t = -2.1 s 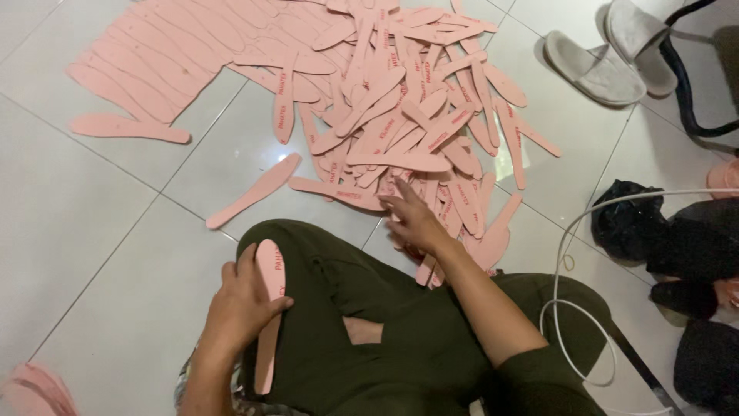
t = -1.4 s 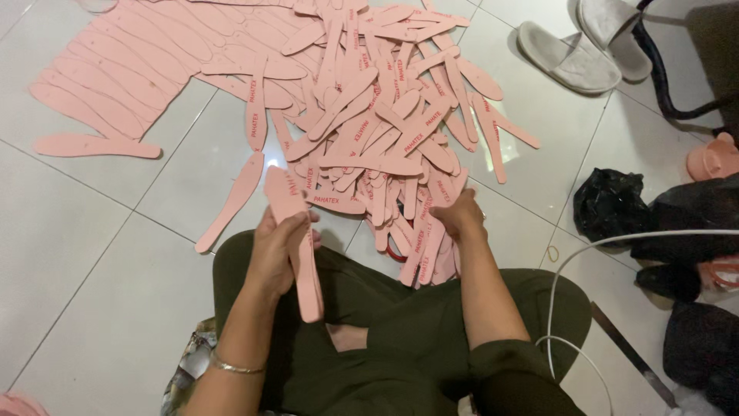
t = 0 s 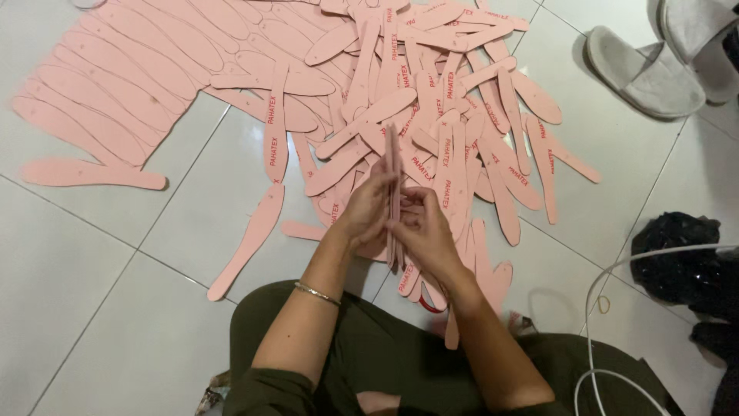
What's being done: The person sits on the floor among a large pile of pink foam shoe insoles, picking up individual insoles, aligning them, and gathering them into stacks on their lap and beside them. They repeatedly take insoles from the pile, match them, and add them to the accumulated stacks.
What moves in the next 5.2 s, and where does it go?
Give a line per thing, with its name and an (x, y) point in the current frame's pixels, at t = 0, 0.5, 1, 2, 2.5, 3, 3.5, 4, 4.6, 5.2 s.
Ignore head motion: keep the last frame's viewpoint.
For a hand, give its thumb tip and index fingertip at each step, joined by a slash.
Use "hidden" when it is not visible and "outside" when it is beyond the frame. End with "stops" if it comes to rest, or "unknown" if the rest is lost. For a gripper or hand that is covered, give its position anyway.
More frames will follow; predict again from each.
small bunch of pink insoles: (393, 194) (413, 202) (394, 195) (368, 187) stops
plain pink insole: hidden hidden hidden hidden hidden hidden hidden hidden (458, 190) (454, 172)
left hand: (390, 172)/(399, 158) (406, 191)/(410, 177) (396, 181)/(390, 164) (371, 168)/(362, 156) (366, 167)/(357, 155) (366, 164)/(355, 149) (367, 164)/(357, 151) (370, 164)/(359, 151) (371, 165)/(363, 149) (374, 168)/(369, 148)
right hand: (390, 221)/(404, 194) (421, 218)/(418, 199) (444, 212)/(444, 202) (436, 221)/(428, 202) (400, 244)/(402, 227) (401, 231)/(404, 210) (408, 232)/(437, 189) (420, 227)/(435, 195) (463, 211)/(456, 183) (431, 214)/(429, 208)

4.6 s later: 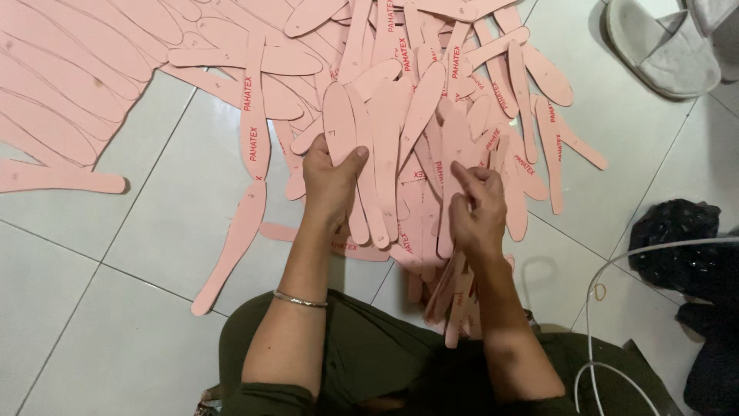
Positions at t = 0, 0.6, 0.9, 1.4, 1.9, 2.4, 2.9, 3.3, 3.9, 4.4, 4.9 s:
small bunch of pink insoles: (352, 162) (353, 161) (379, 171) hidden hidden hidden hidden hidden hidden hidden hidden
plain pink insole: (455, 173) (452, 155) (394, 171) (418, 151) (532, 120) (427, 145) (419, 149) (419, 151) (393, 145) (395, 151) (395, 155)
pink insole with size stamp: hidden hidden hidden hidden (420, 177) (394, 139) (397, 152) (397, 153) (375, 152) stops
left hand: (362, 148)/(352, 129) (365, 153)/(360, 129) (388, 162)/(385, 140) (388, 181)/(393, 126) (392, 176)/(387, 170) (391, 161)/(390, 148) (396, 161)/(402, 149) (401, 160)/(404, 150) (383, 154)/(381, 148) stops
right hand: (460, 196)/(453, 166) (426, 200)/(424, 193) (395, 221)/(404, 224) (430, 202)/(434, 200) (508, 171)/(497, 177) (439, 195)/(432, 192) (429, 199)/(432, 192) (425, 202)/(431, 197) (440, 207)/(456, 167) (443, 206)/(452, 168) (478, 201)/(469, 205)

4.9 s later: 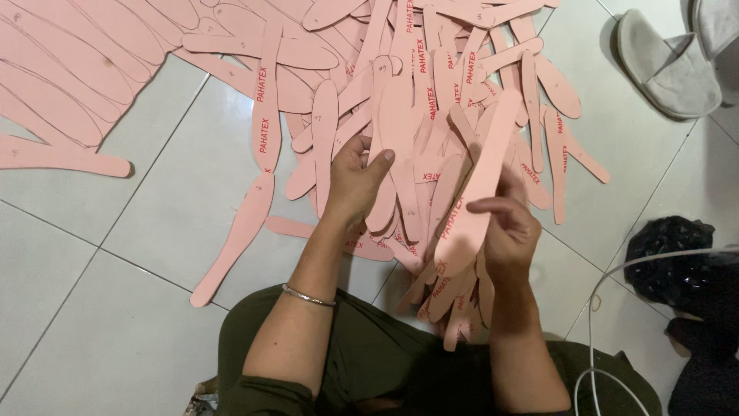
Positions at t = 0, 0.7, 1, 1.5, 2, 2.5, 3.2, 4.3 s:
plain pink insole: (401, 156) (417, 169) (422, 211) (449, 265) (408, 403) (388, 303) (533, 143) (476, 153)
pink insole with size stamp: (380, 156) (395, 169) (400, 201) (383, 286) (347, 397) outside (200, 317) (364, 194)
pink insole with red lettering: (478, 185) (461, 185) (462, 187) (495, 238) (456, 351) (462, 305) (516, 199) (498, 186)
left hand: (390, 153)/(388, 147) (406, 174)/(399, 160) (410, 209)/(408, 199) (397, 303)/(392, 269) outside/(345, 409) outside (223, 362)/(225, 328) (321, 234)/(311, 206)
right hand: (482, 206)/(473, 210) (445, 192)/(447, 175) (451, 185)/(451, 176) (493, 240)/(489, 234) (462, 357)/(445, 346) (461, 315)/(452, 310) (486, 210)/(491, 203) (477, 197)/(486, 191)

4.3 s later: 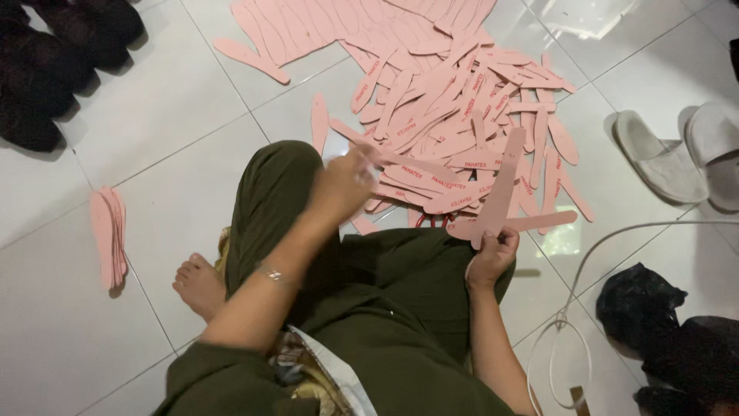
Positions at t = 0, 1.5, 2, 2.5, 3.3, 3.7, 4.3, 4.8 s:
plain pink insole: (500, 191) (471, 208) (388, 217) (409, 222) (354, 215) stops
pink insole with red lettering: (512, 224) (483, 241) (428, 226) (400, 233) (352, 217) stops
left hand: (364, 178)/(367, 158) (403, 210)/(392, 191) (389, 218)/(400, 221) (401, 231)/(405, 208) (360, 201)/(376, 206) (373, 211)/(379, 217) stops
right hand: (492, 228)/(500, 225) (484, 244)/(486, 240) (413, 246)/(416, 231) (419, 244)/(423, 232) (404, 221)/(414, 198) (388, 242)/(400, 204) (452, 190)/(489, 193) (468, 184)/(481, 183)

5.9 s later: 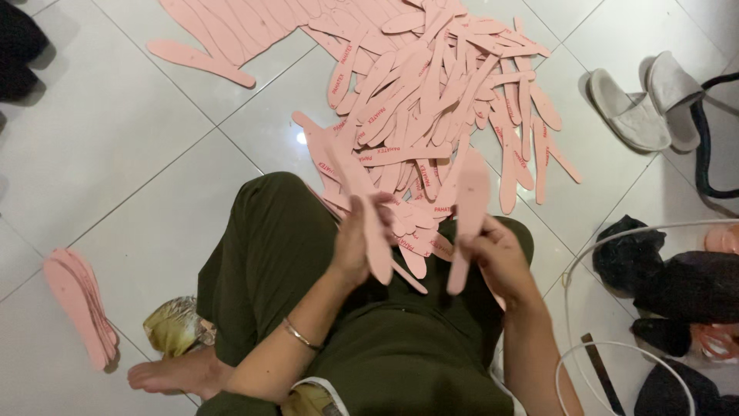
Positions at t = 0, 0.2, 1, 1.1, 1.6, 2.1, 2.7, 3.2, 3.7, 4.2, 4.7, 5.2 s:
plain pink insole: (364, 208) (394, 226) (400, 240) (399, 241) (400, 248) (409, 248) (401, 257) (370, 227) (415, 248) (386, 242) (382, 238) (378, 235)
pink insole with red lettering: (361, 210) (392, 226) hidden hidden hidden hidden hidden hidden hidden hidden hidden hidden
pink insole with size stamp: (468, 217) (422, 231) (419, 231) (416, 232) (422, 253) (420, 232) (424, 240) (449, 195) (461, 184) (399, 197) (419, 189) (388, 205)
left hand: (351, 199)/(387, 199) (375, 210)/(419, 215) (388, 215)/(430, 223) (389, 216)/(436, 222) (393, 219)/(429, 243) (416, 246)/(437, 248) (404, 240)/(427, 271) (368, 204)/(404, 219) (397, 261)/(403, 248) (395, 245)/(402, 241) (394, 248)/(392, 211) (363, 204)/(389, 200)
right hand: (468, 239)/(460, 216) (430, 250)/(433, 218) (422, 250)/(431, 238) (420, 249)/(430, 237) (446, 251)/(441, 245) (421, 250)/(431, 219) (430, 234)/(452, 196) (483, 229)/(484, 225) (502, 219)/(499, 205) (425, 251)/(419, 241) (424, 241)/(430, 240) (421, 246)/(419, 247)

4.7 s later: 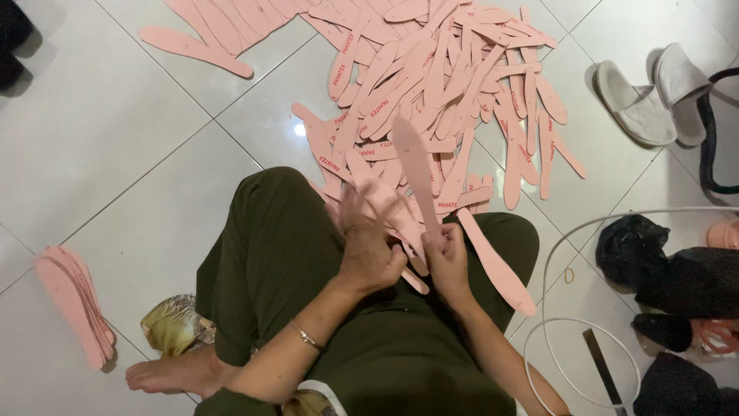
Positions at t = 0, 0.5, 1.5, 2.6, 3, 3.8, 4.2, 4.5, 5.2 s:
plain pink insole: (383, 233) (379, 229) (364, 224) (361, 211) (357, 215) (361, 227) (363, 223) (363, 220) (377, 220)
pink insole with size stamp: (420, 183) (389, 200) (375, 218) (364, 211) (361, 215) (364, 227) (366, 222) (367, 220) (380, 217)
pair of pink insoles: hidden hidden hidden (536, 137) (449, 185) hidden hidden hidden hidden
pink insole with red print: hidden hidden hidden hidden hidden hidden (456, 146) (474, 150) (413, 212)
left hand: (397, 244)/(394, 207) (364, 199)/(390, 195) (357, 197)/(382, 198) (380, 205)/(384, 203) (376, 204)/(378, 202) (381, 217)/(382, 217) (381, 210)/(383, 209) (381, 203)/(383, 202) (399, 217)/(400, 211)
right hand: (425, 236)/(431, 235) (423, 241)/(420, 242) (391, 253)/(388, 247) (513, 165)/(520, 158) (459, 185)/(461, 171) (392, 136)/(384, 111) (405, 170)/(411, 165) (470, 132)/(473, 122) (418, 204)/(412, 199)

